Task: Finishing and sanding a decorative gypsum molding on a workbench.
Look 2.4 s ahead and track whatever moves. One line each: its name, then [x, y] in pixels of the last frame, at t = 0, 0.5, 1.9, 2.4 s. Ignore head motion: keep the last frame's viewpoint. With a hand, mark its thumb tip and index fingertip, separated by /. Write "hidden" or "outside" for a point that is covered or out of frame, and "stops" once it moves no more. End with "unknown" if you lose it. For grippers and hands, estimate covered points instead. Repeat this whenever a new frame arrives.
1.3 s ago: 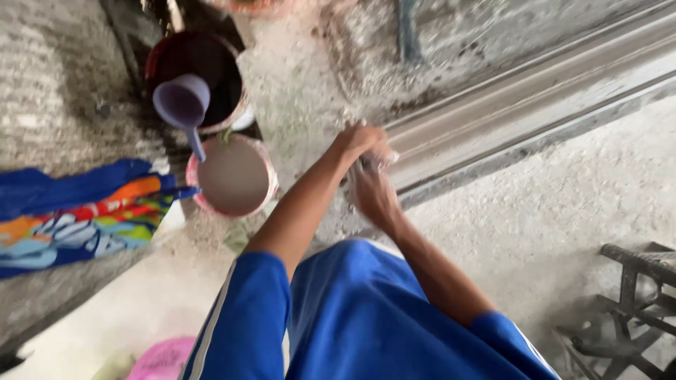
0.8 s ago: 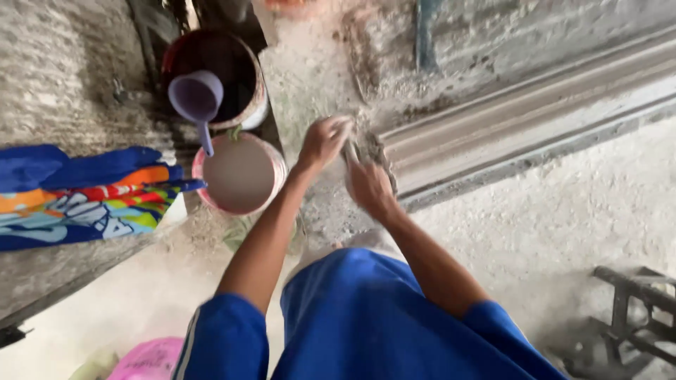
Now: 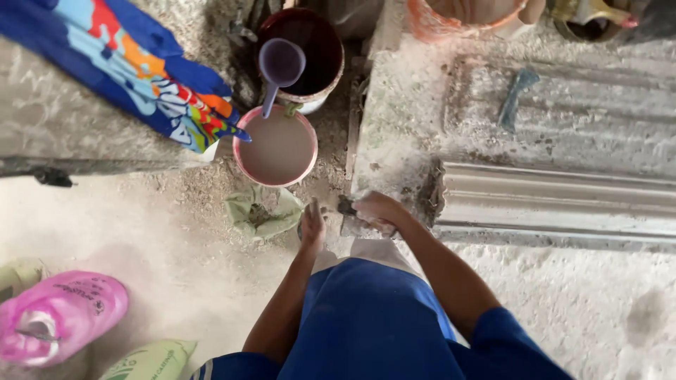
metal scraper knife: [350, 207] [352, 184] [399, 238] [443, 252]
left hand: [315, 198]/[319, 199] [331, 203]/[343, 207] [370, 179]/[344, 174] [311, 182]/[309, 196]
right hand: [354, 204]/[359, 214] [367, 195]/[350, 176] [401, 244]/[397, 245] [446, 244]/[439, 239]

